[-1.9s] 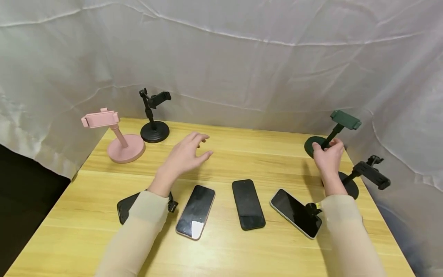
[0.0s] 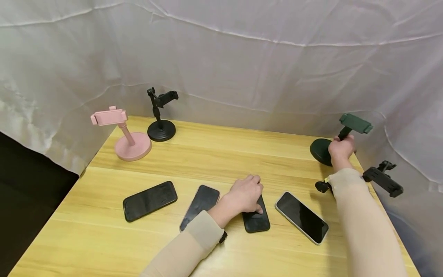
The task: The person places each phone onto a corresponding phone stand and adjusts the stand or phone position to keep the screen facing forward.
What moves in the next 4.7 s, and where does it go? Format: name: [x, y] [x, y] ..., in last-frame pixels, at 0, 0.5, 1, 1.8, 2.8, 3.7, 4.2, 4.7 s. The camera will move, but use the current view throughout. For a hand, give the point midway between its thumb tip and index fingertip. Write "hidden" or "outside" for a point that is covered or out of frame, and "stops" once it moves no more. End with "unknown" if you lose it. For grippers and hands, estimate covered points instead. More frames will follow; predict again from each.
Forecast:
dark green phone stand: hidden hidden [305, 134] [267, 128] [261, 128] stops

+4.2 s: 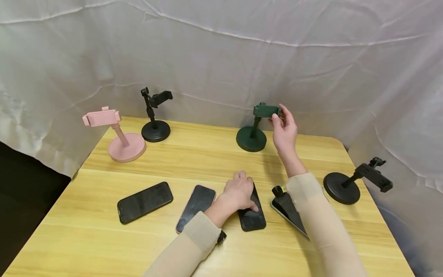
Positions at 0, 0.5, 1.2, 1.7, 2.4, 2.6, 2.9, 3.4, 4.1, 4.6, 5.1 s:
black smartphone: [251, 209] [251, 209] [254, 203] [253, 191] [249, 158] [249, 151] [250, 145] [251, 142] [257, 133] stops
left hand: [255, 197] [255, 195] [262, 183] [260, 169] [244, 135] [243, 129] [243, 123] [245, 120] [246, 125] [249, 132] [247, 132]
right hand: [278, 110] [276, 109] [276, 110] [277, 110] [279, 115] [277, 121] [267, 130] [258, 137] [267, 132] stops

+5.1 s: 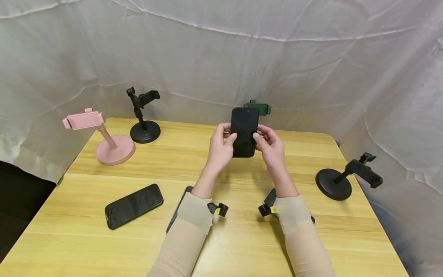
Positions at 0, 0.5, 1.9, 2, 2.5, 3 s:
black smartphone: [244, 132] [246, 136] [264, 113] [266, 108] [275, 84] [271, 84]
left hand: [236, 130] [238, 130] [241, 109] [239, 107] [247, 104] [248, 105]
right hand: [256, 130] [254, 134] [272, 109] [275, 104] [283, 81] [278, 78]

